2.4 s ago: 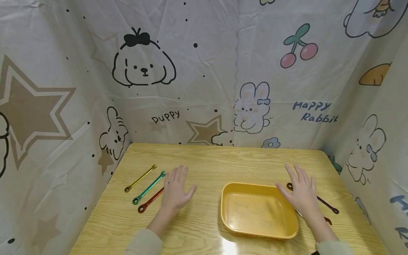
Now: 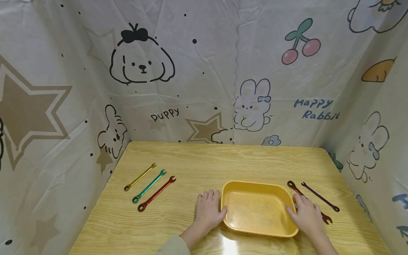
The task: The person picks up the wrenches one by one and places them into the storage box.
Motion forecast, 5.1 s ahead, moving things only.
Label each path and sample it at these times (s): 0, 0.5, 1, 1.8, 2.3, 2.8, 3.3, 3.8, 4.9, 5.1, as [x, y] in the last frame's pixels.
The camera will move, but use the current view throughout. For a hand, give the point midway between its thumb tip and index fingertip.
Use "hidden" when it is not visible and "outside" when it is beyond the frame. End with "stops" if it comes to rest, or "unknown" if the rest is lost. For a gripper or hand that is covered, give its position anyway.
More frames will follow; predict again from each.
yellow plastic storage box: [259, 209] [260, 209] [253, 207] [244, 203] [238, 200] [234, 199] [232, 197] stops
left hand: [221, 196] [222, 199] [216, 198] [209, 195] [205, 192] [202, 191] [199, 189] stops
right hand: [286, 201] [288, 201] [281, 199] [273, 196] [267, 192] [264, 190] [261, 189] [258, 188] stops

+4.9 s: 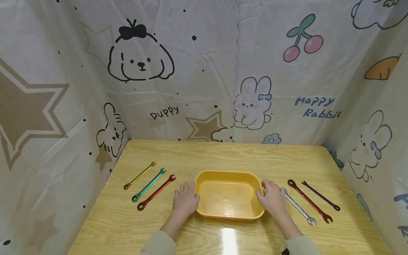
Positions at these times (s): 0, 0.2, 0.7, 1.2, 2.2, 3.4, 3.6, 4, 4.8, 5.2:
right hand: [257, 186] [258, 184] [270, 184] [278, 189] [285, 194] stops

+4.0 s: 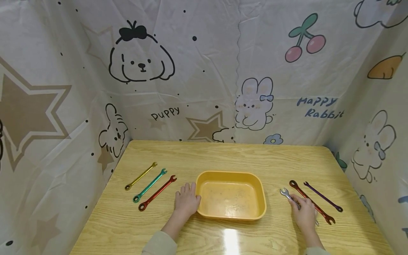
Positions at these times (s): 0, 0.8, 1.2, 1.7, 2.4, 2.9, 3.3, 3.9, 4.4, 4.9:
silver open-end wrench: [300, 208] [299, 207] [299, 206] [298, 202] [286, 192] [274, 187] [264, 186] [253, 186] [244, 188] [240, 190]
right hand: [287, 196] [287, 196] [288, 196] [288, 192] [275, 183] [263, 179] [253, 179] [241, 182] [232, 185] [228, 187]

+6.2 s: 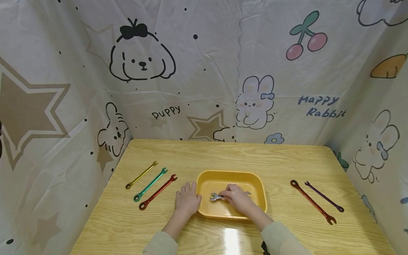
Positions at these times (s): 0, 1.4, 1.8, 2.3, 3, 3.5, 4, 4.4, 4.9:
right hand: [220, 195] [218, 200] [219, 200] [222, 197] [238, 188] [254, 183] [271, 180] [281, 182] [291, 186]

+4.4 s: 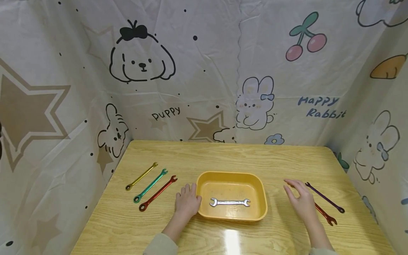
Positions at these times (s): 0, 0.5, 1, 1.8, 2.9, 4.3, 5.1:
right hand: [281, 182] [292, 187] [298, 190] [301, 193] [303, 193] [303, 193] [299, 193]

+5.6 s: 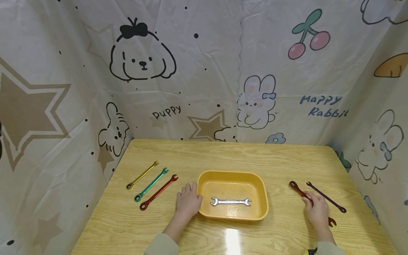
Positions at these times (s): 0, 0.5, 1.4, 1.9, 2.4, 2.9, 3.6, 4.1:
dark orange ratchet wrench: [312, 203] [312, 203] [303, 194] [294, 188] [281, 185] [268, 182] [255, 183] [247, 183]
right hand: [301, 193] [301, 192] [292, 186] [282, 181] [270, 178] [258, 177] [244, 178] [237, 180]

